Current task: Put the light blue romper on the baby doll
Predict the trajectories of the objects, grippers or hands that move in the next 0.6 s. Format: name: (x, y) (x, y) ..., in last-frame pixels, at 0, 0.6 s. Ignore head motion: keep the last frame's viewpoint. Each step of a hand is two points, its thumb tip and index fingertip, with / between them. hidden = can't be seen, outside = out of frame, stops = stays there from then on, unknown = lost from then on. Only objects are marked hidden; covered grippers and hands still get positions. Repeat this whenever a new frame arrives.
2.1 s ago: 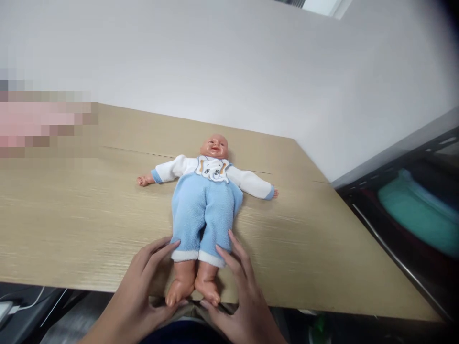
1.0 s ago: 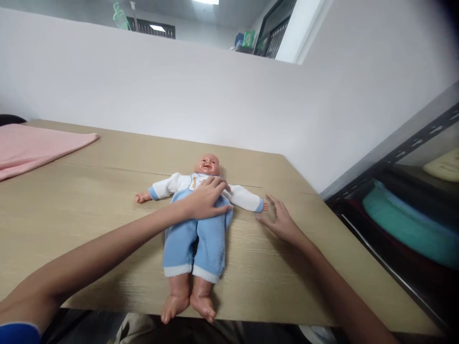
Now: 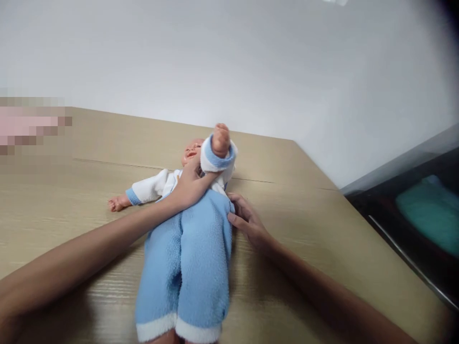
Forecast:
baby doll in white outfit: (195, 215) (187, 198)
light blue romper: (188, 256) (183, 234)
left hand: (225, 168)/(221, 159) (184, 143)/(190, 147)
right hand: (227, 214)/(223, 202) (207, 175)/(216, 183)

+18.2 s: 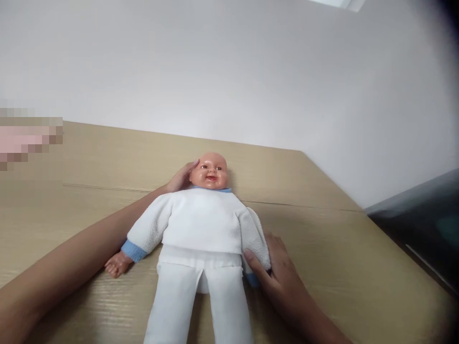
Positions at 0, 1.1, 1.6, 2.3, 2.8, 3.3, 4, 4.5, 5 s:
baby doll in white outfit: (203, 245) (203, 246) (197, 259) stops
left hand: (201, 159)/(217, 170) (201, 161)/(216, 171) (191, 167)/(190, 169) unknown
right hand: (246, 249)/(247, 242) (246, 248)/(248, 243) (268, 280)/(274, 240) outside outside outside unknown

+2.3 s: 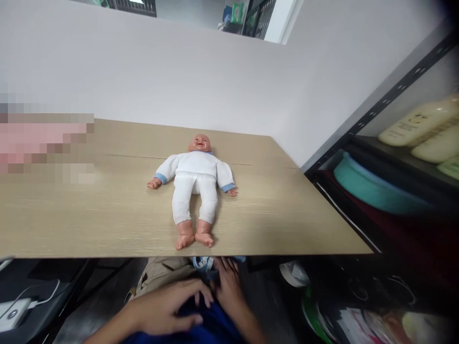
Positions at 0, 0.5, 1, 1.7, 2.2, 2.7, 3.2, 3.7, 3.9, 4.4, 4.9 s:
light blue romper: (208, 263) (208, 263) (200, 284) (205, 294) (192, 267) (184, 281) (179, 279) (193, 249) (194, 243) (197, 219) (188, 236)
left hand: (199, 323)/(211, 305) (194, 266)/(192, 246) (163, 288)/(161, 287) (195, 235)/(195, 230) (194, 227)/(197, 224) (169, 255)/(183, 244) (163, 273)/(175, 261) (180, 235)/(180, 225) (180, 227)/(180, 218) (184, 211)/(183, 202) (177, 223)/(176, 222)
right hand: (213, 280)/(209, 259) (239, 270)/(236, 260) (225, 287)/(225, 283) (212, 249)/(219, 235) (205, 258)/(192, 237) (202, 261)/(186, 229) (205, 246)/(191, 234) (197, 231)/(200, 226) (197, 226)/(198, 222) (198, 209)/(198, 203) (190, 224)/(190, 207)

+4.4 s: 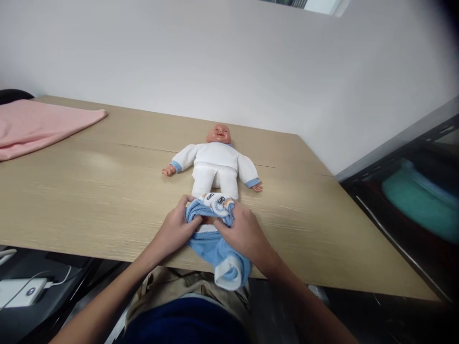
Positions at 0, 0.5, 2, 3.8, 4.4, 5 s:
light blue romper: (217, 239) (210, 258) (221, 220) (228, 217) (232, 230) (233, 232)
left hand: (198, 217)/(198, 207) (190, 230)/(188, 229) (210, 196)/(213, 181) (226, 214)/(225, 212) (228, 220)/(228, 208) (221, 228)/(229, 208)
right hand: (215, 218)/(214, 210) (204, 235)/(205, 213) (241, 216)/(230, 206) (240, 234)/(226, 206) (232, 234)/(232, 223) (245, 232)/(244, 223)

